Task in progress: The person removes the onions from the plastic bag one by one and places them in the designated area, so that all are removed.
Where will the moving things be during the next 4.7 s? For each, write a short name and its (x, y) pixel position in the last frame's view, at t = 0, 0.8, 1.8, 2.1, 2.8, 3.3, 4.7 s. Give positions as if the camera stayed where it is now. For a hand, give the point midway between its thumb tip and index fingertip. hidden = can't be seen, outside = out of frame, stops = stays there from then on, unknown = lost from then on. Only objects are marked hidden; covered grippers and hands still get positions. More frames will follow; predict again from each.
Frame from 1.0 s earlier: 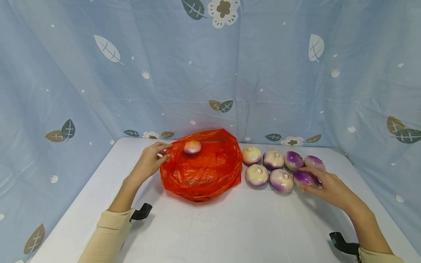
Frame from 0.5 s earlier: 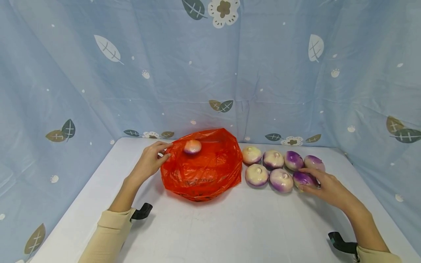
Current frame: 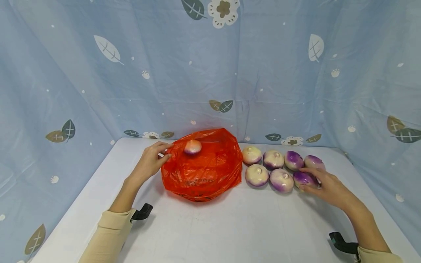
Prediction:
right hand: (302, 181) (307, 182) (304, 181) (304, 180) (294, 173) (274, 166) (210, 174)

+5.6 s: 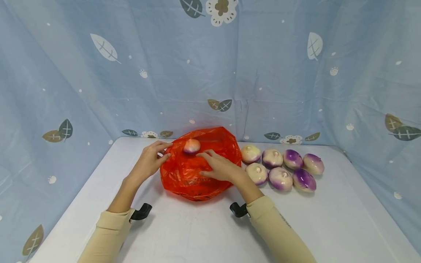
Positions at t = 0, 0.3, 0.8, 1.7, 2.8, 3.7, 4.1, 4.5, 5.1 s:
purple and white onion: (191, 146) (191, 146) (191, 146) (191, 146) (192, 147) (194, 148) (194, 154) (196, 156) (201, 162)

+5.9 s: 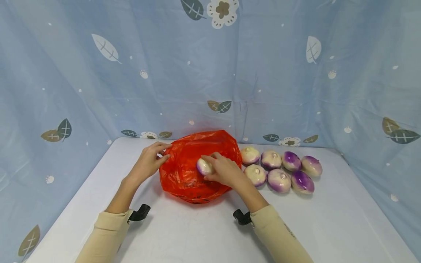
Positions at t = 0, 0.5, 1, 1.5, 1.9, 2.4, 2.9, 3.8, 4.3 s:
purple and white onion: (205, 167) (210, 165) (220, 161) (234, 160) (250, 158) (267, 160) (289, 160) (320, 166) (324, 178)
right hand: (201, 169) (206, 168) (216, 163) (231, 161) (247, 161) (268, 163) (290, 164) (321, 168) (325, 180)

